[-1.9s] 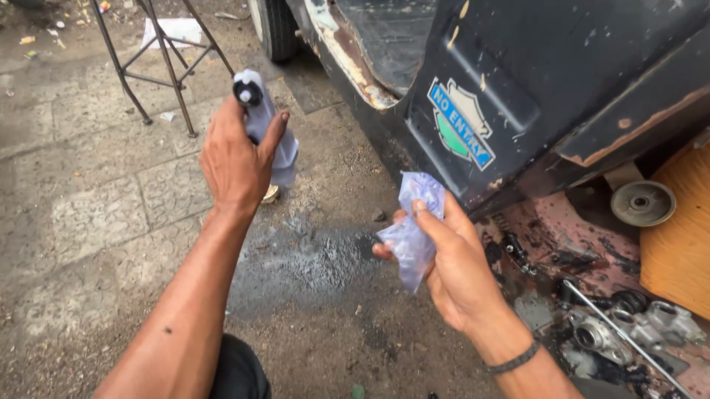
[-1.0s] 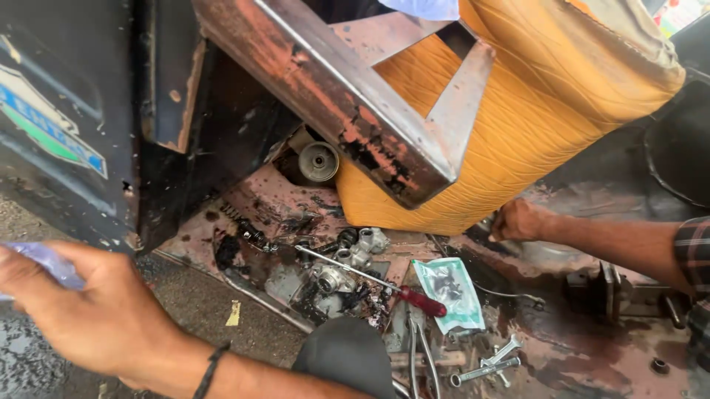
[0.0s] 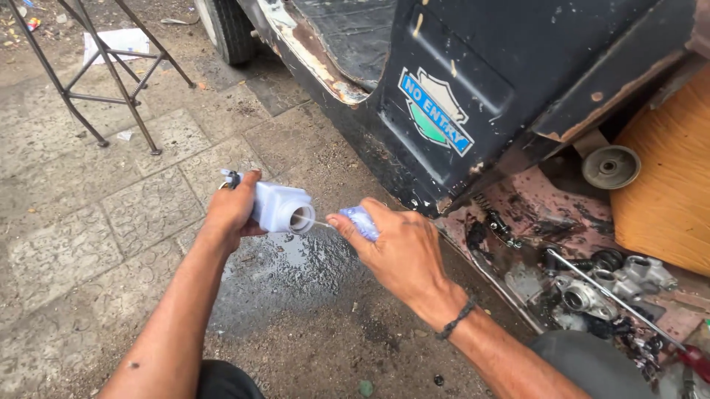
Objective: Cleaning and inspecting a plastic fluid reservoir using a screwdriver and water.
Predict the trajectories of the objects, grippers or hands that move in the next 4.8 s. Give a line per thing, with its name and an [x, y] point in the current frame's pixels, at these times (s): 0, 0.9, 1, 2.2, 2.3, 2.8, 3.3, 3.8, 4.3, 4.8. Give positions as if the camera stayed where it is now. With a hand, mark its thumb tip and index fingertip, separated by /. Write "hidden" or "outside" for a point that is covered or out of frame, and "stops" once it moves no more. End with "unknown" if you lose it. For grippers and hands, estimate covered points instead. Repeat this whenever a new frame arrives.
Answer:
white plastic fluid reservoir: [273, 206] [268, 205] [268, 208] [274, 212] [275, 212] [277, 211] [263, 191] [263, 181] [282, 212] [285, 216]
crumpled bluish plastic water pouch: [359, 223] [371, 231] [373, 231] [372, 224] [371, 225] [373, 222] [394, 196] [376, 204] [361, 214] [352, 221]
left hand: [257, 172]/[263, 196] [252, 169]/[261, 195] [254, 172]/[268, 198] [262, 181]/[283, 207] [262, 182]/[281, 209] [257, 182]/[266, 208] [237, 150]/[230, 168] [236, 135]/[226, 142] [267, 178]/[271, 204] [274, 179]/[274, 199]
right hand: [334, 222]/[362, 231] [344, 223]/[369, 245] [343, 219]/[369, 244] [347, 210]/[360, 242] [345, 209]/[358, 239] [347, 208]/[357, 238] [372, 190]/[370, 205] [367, 205]/[370, 177] [337, 207]/[353, 211] [331, 209]/[349, 223]

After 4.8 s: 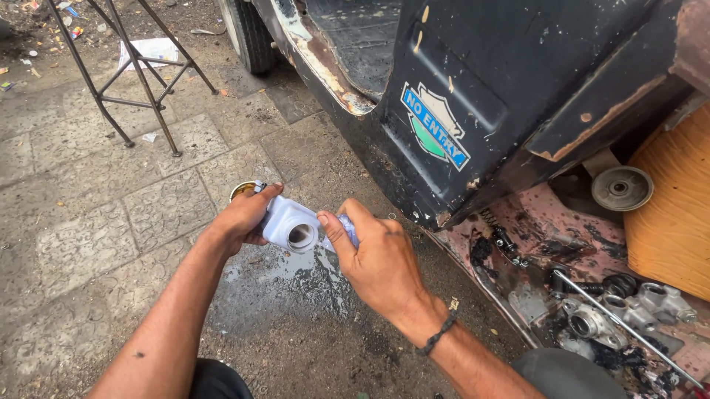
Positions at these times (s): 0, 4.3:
white plastic fluid reservoir: [287, 223] [276, 175]
crumpled bluish plastic water pouch: [344, 231] [335, 195]
left hand: [278, 186]/[278, 205] [258, 135]/[268, 153]
right hand: [324, 218]/[342, 233] [402, 308]/[412, 263]

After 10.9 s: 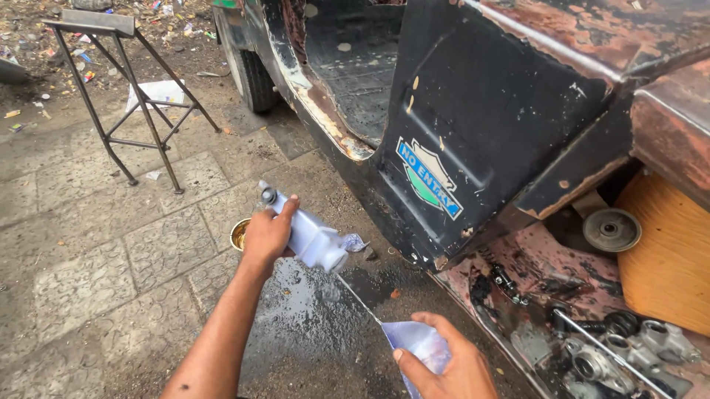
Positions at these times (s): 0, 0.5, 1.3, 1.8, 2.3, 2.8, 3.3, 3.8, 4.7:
white plastic fluid reservoir: [309, 237] [303, 247] [293, 246] [292, 247] [272, 233] [253, 217] [226, 217] [253, 209] [290, 194]
bluish plastic water pouch: [418, 349] [422, 344] [415, 353] [413, 363] [436, 354] [436, 350] [450, 342] [451, 349] [443, 346]
left hand: [295, 199]/[292, 226] [291, 211]/[290, 236] [279, 216]/[280, 238] [278, 213]/[276, 237] [274, 196]/[285, 215] [241, 180]/[255, 189] [215, 175]/[245, 180] [222, 177]/[253, 183] [312, 199]/[265, 143]
right hand: [399, 352]/[413, 318] [400, 355]/[421, 307] [404, 349]/[405, 320] [402, 352]/[402, 337] [458, 345]/[414, 307] [463, 321]/[419, 304] [478, 329]/[432, 287] [460, 320]/[419, 296] [438, 326]/[431, 289]

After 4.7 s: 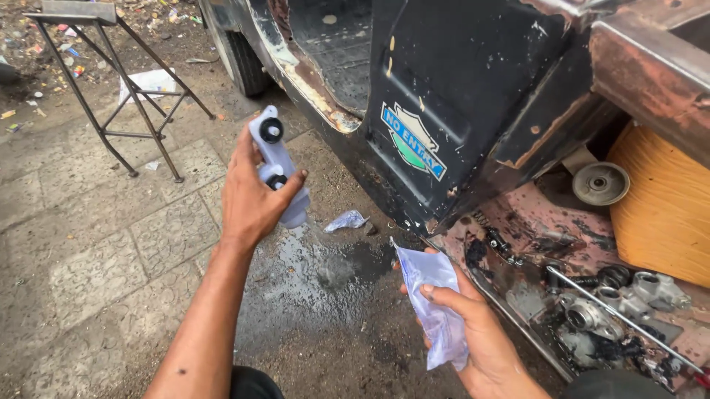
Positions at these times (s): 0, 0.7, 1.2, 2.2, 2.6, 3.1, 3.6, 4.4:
white plastic fluid reservoir: [280, 168] [261, 235] [260, 240] [268, 244] [282, 241] [267, 225] [255, 185] [276, 234]
bluish plastic water pouch: [435, 304] [389, 312] [403, 320] [399, 334] [405, 284] [441, 297] [434, 309] [425, 302]
left hand: [302, 172]/[250, 119] [248, 195]/[269, 215] [252, 201]/[275, 224] [262, 209]/[276, 225] [274, 203]/[285, 229] [255, 184]/[260, 195] [260, 160]/[206, 129] [269, 192]/[255, 200]
right hand: [428, 285]/[423, 252] [364, 325]/[380, 243] [372, 331]/[390, 262] [380, 345]/[395, 283] [366, 291]/[380, 249] [446, 277]/[445, 250] [427, 276]/[429, 243] [435, 268]/[416, 245]

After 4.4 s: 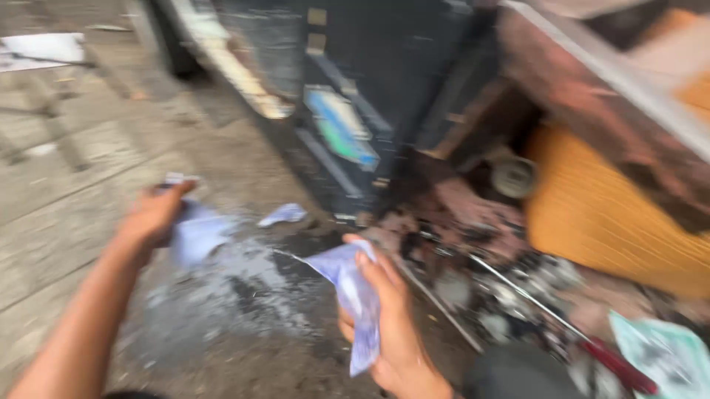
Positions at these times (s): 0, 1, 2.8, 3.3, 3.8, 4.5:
white plastic fluid reservoir: [197, 231] [483, 277] hidden hidden hidden hidden
bluish plastic water pouch: [354, 297] outside hidden hidden [359, 358] [336, 352]
small black rubber part: hidden hidden hidden hidden [298, 283] [281, 281]
left hand: [188, 184]/[172, 193] [536, 355]/[587, 334] unknown
right hand: [363, 261]/[346, 239] outside unknown

